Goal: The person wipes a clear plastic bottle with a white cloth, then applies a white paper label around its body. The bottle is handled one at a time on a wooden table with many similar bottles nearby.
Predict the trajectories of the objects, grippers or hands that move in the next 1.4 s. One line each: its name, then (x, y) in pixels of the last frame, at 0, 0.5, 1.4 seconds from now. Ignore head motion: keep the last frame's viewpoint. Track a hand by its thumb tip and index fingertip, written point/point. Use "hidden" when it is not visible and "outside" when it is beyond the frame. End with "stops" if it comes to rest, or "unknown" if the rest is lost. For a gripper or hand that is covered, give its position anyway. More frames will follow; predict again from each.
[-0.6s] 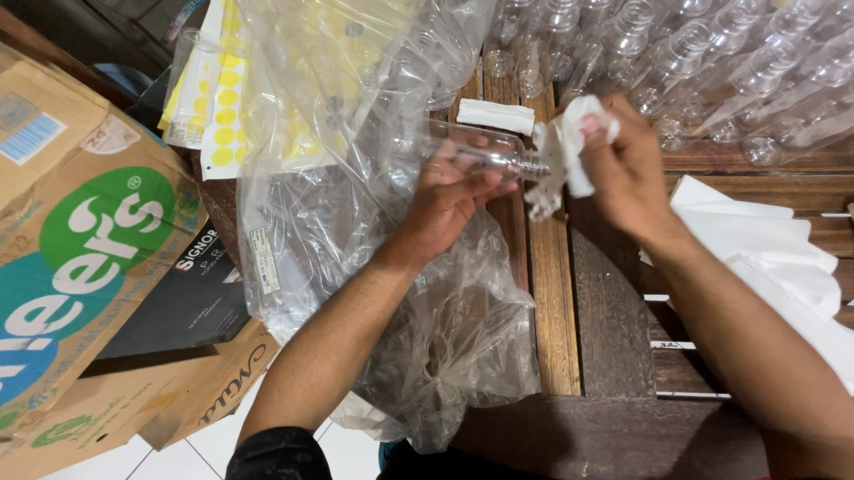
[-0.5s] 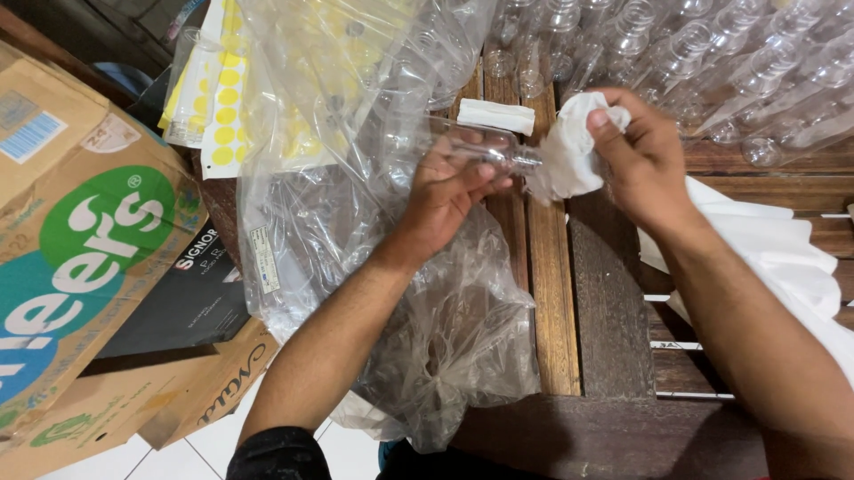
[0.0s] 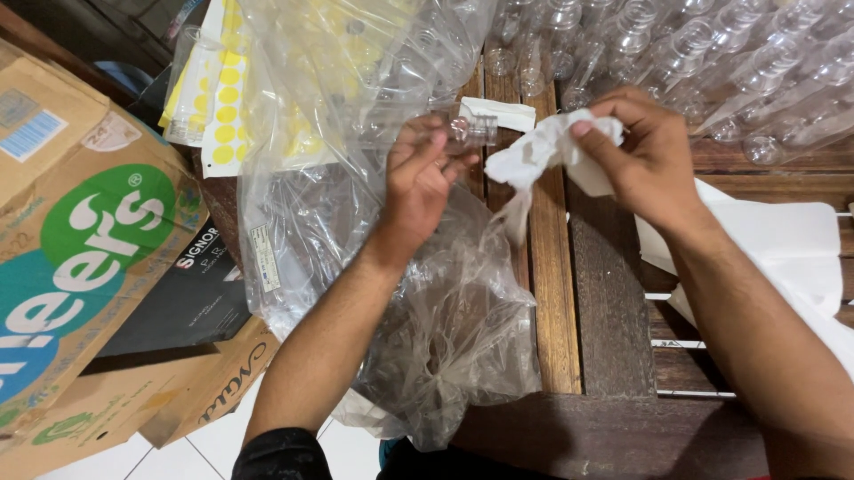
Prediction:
clear plastic bottle: (431, 129) (487, 164) (483, 169)
crumpled white cloth: (554, 149) (564, 138) (519, 142)
left hand: (443, 139)/(446, 127) (477, 174)/(494, 144) (479, 183)/(500, 134)
right hand: (579, 129)/(577, 128) (588, 123)/(581, 124) (552, 150)/(555, 123)

